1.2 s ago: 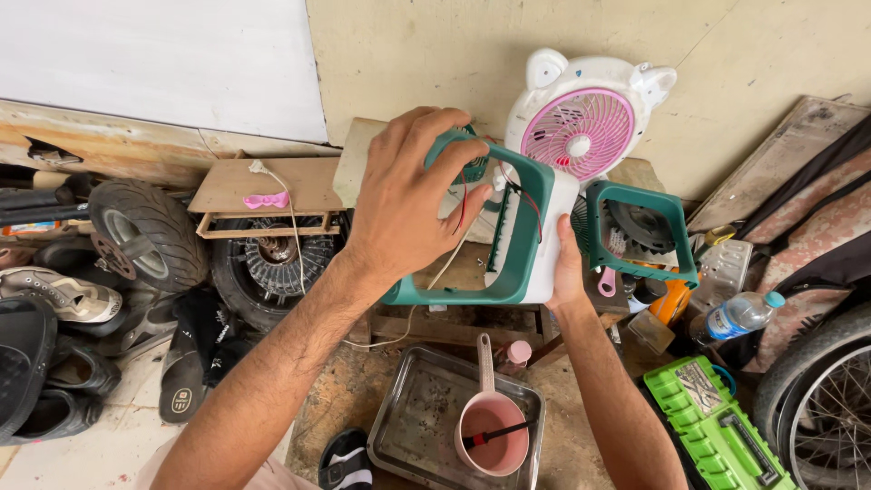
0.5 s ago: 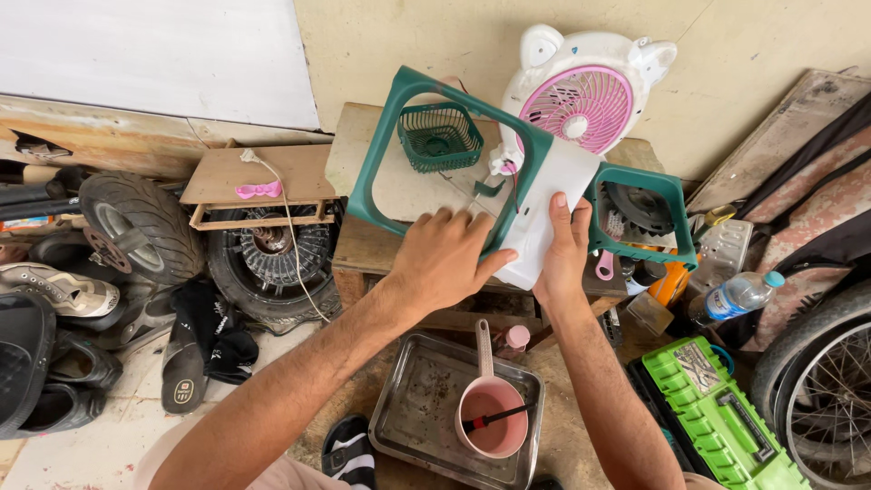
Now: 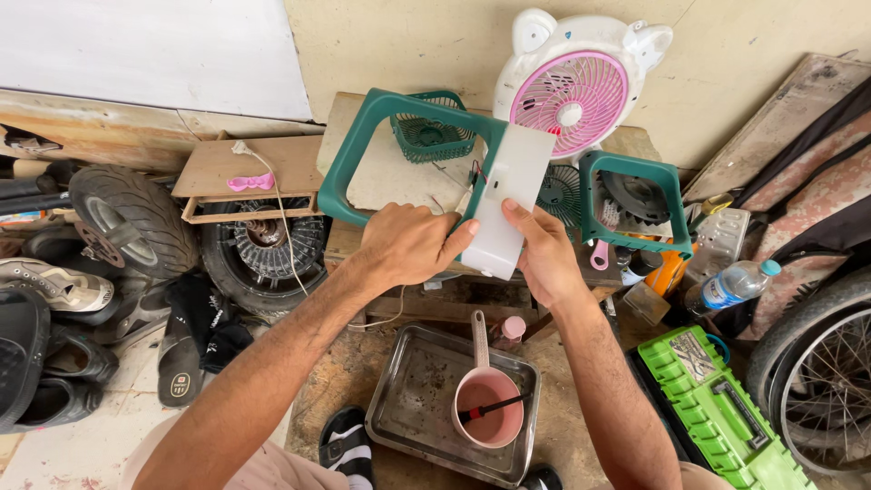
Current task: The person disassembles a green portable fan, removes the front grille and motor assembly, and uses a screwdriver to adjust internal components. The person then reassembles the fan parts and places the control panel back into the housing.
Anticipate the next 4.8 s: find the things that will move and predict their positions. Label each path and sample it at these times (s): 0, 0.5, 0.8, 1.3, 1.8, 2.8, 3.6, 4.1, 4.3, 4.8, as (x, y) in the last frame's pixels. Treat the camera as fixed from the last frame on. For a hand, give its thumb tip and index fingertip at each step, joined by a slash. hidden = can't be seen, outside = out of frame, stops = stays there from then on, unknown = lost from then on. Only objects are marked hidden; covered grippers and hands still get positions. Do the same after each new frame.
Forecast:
green square fan frame: (411, 161) (410, 144) (395, 141) (346, 131) (333, 151) (360, 194) stops
white fan base housing with green control panel and wires: (508, 200) (511, 195) (503, 198) (536, 197) (565, 193) (557, 208) (536, 220) (516, 229) (513, 231) (498, 199)
left hand: (474, 229)/(438, 247) (466, 214)/(440, 227) (448, 200)/(431, 216) (424, 189)/(402, 194) (406, 210)/(382, 188) (425, 240)/(401, 205) (487, 247)/(480, 235) (487, 264)/(478, 257) (489, 270)/(484, 235) (483, 247)/(454, 200)
right hand: (513, 204)/(493, 201) (502, 208)/(491, 205) (502, 212)/(487, 205) (579, 203)/(526, 182) (615, 207)/(557, 173) (583, 215)/(531, 189) (578, 225)/(513, 191) (557, 242)/(510, 228) (557, 238)/(513, 226) (547, 213)/(511, 203)

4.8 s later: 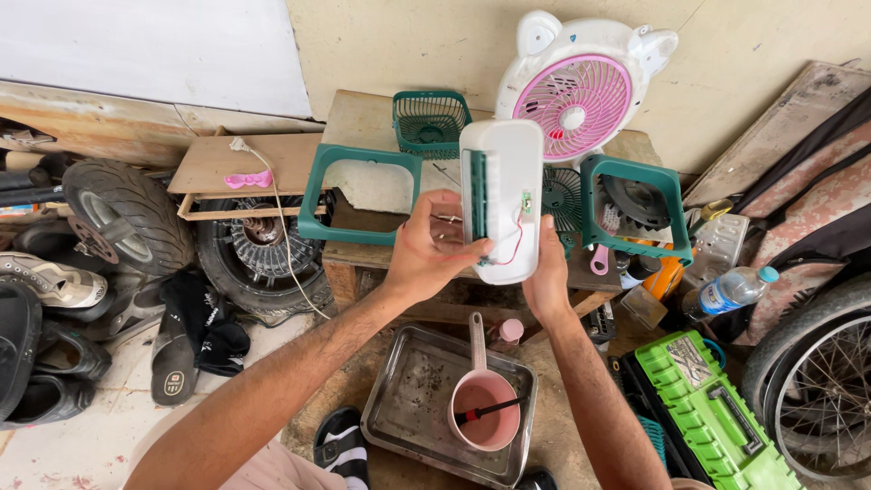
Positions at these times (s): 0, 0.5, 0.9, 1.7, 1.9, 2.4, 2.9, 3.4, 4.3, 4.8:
white fan base housing with green control panel and wires: (501, 201) (506, 212) (514, 220) (517, 243) (514, 243) (510, 245) (500, 252) (486, 254) (505, 241) (516, 225)
left hand: (486, 249)/(457, 201) (507, 272)/(466, 196) (507, 280)/(476, 205) (487, 259)/(480, 211) (481, 257)/(477, 213) (473, 251)/(475, 215) (482, 240)/(470, 192) (460, 228)/(460, 197) (480, 273)/(477, 207) (484, 275)/(485, 181)
right hand: (550, 216)/(514, 205) (532, 230)/(496, 221) (534, 239)/(496, 225) (527, 240)/(525, 220) (524, 240)/(523, 219) (519, 242)/(523, 220) (504, 259)/(507, 230) (491, 250)/(501, 221) (527, 219)/(499, 222) (537, 223)/(520, 206)

